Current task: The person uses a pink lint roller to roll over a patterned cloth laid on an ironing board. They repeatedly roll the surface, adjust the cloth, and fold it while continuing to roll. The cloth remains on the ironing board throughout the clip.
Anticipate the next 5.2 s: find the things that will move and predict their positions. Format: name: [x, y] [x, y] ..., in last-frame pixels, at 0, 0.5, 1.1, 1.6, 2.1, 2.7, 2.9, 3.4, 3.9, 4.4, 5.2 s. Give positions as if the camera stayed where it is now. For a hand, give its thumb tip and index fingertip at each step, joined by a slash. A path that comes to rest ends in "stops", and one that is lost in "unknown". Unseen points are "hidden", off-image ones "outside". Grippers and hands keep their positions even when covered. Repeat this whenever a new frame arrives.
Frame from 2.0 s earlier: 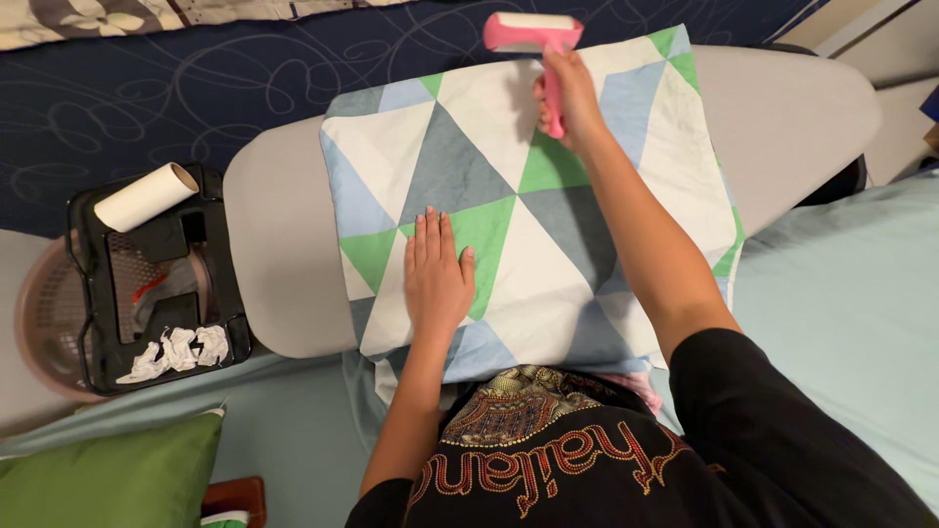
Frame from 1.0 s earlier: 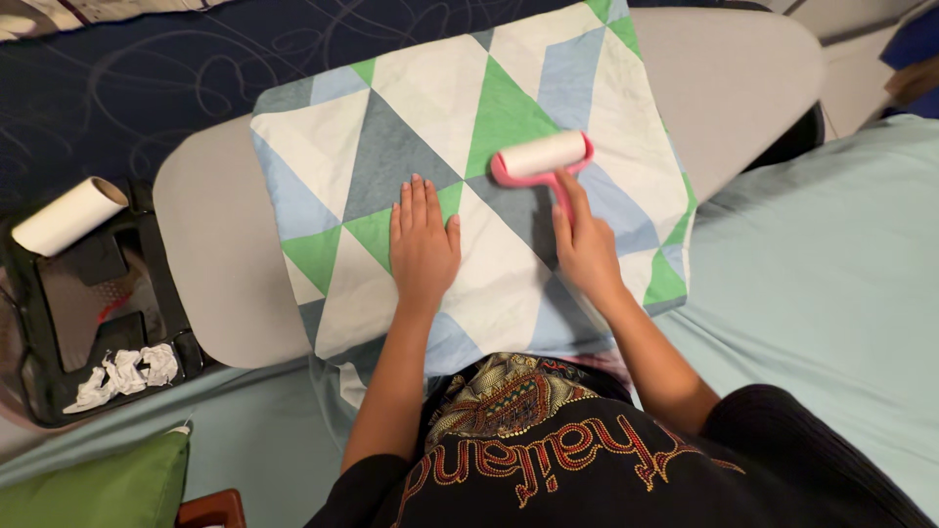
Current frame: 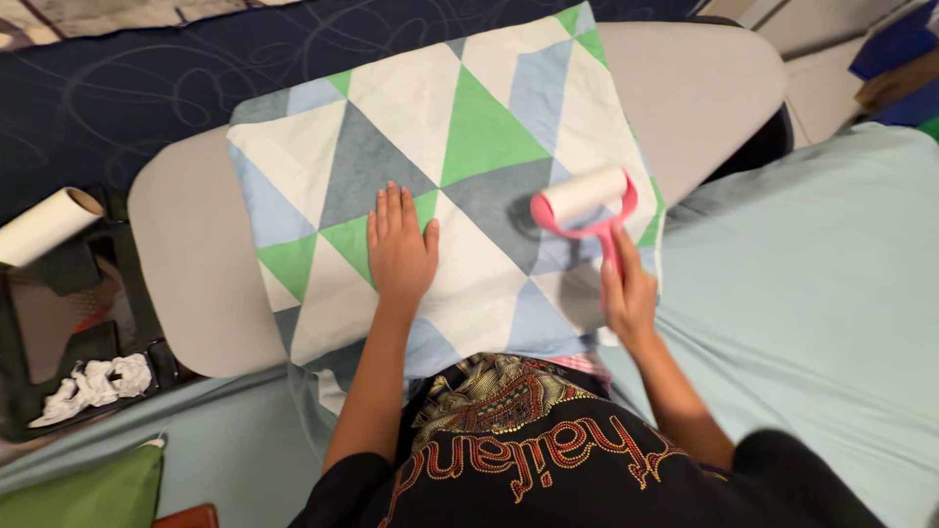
pink lint roller: [596, 223] [574, 183] outside [621, 241] [609, 146] [581, 13] outside [716, 70] [697, 132] [727, 161] [356, 142]
triangle-patterned cloth: [448, 202] [448, 202] [448, 202] [448, 202] [448, 202] [448, 202] [448, 202] [448, 202] [452, 202] [462, 222] [486, 223]
left hand: [434, 222]/[404, 190] [467, 213]/[445, 177] [469, 217]/[448, 181] [475, 221]/[458, 187] [498, 212]/[485, 177] [500, 215]/[485, 180] [502, 216]/[487, 180] [411, 223]/[384, 191] [288, 281]/[274, 292] [305, 327]/[307, 329] [272, 177]/[260, 183]
right hand: [609, 261]/[620, 224] [581, 219]/[589, 183] outside [621, 276]/[637, 243] [615, 175]/[624, 141] [582, 44]/[593, 9] [591, 16]/outside [719, 104]/[698, 113] [650, 178]/[688, 171] [689, 203]/[717, 193] [385, 111]/[408, 146]

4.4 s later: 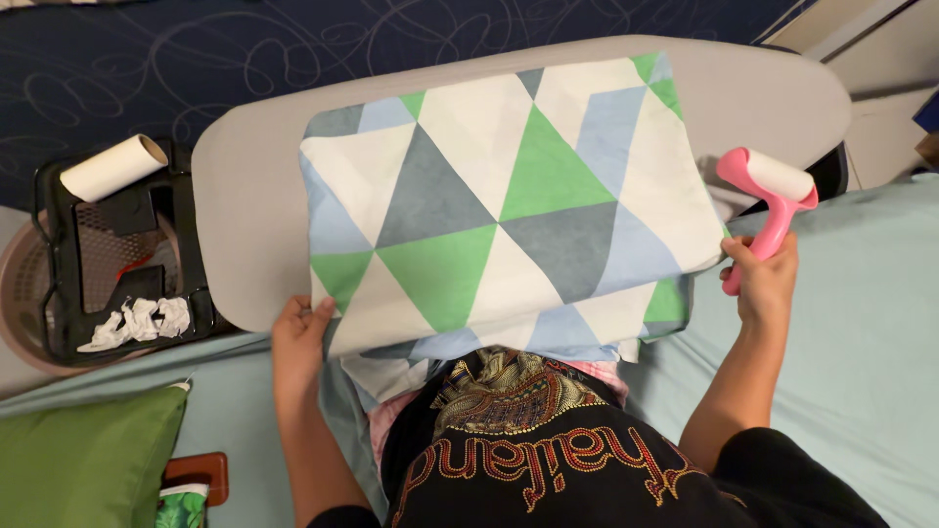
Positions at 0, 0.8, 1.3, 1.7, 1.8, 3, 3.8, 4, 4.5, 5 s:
pink lint roller: [773, 204] [407, 129] [410, 113] [597, 84] [651, 81] [500, 82] outside [483, 74] [441, 112] [694, 83]
triangle-patterned cloth: [499, 223] [518, 229] [519, 229] [511, 232] [511, 233] [505, 232] [502, 227] [504, 227] [504, 229] [492, 238]
left hand: [328, 301]/[328, 304] [319, 151]/[306, 155] [314, 148]/[305, 153] [310, 147]/[300, 152] [312, 147]/[302, 152] [331, 128]/[308, 132] [326, 121]/[312, 131] [324, 119]/[313, 129] [322, 120]/[312, 133] [319, 125]/[307, 137]
right hand: [727, 240]/[757, 235] [442, 103]/[456, 141] [441, 81]/[456, 103] [635, 58]/[638, 78] [697, 55]/[700, 74] [534, 56]/[535, 70] outside/[752, 28] [522, 40]/[541, 74] [470, 81]/[478, 98] [741, 57]/[741, 77]

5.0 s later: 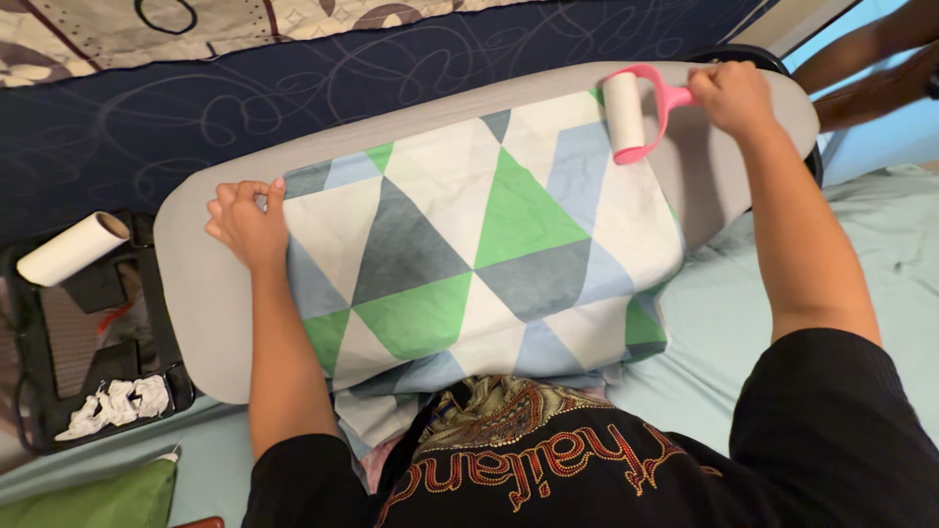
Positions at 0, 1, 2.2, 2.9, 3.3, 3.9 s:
pink lint roller: [654, 106] [334, 194] [671, 140] [733, 108] stops
triangle-patterned cloth: [474, 270] [471, 258] stops
left hand: [283, 184]/[272, 197] [282, 187]/[263, 192] [290, 192]/[273, 197] [290, 186]/[273, 193] [277, 185]/[269, 191] [352, 334]/[320, 322]
right hand: [697, 78]/[700, 96] [358, 160]/[373, 184] [710, 113]/[717, 137] [748, 127]/[741, 135] [771, 135]/[789, 123] [606, 302]/[605, 300]

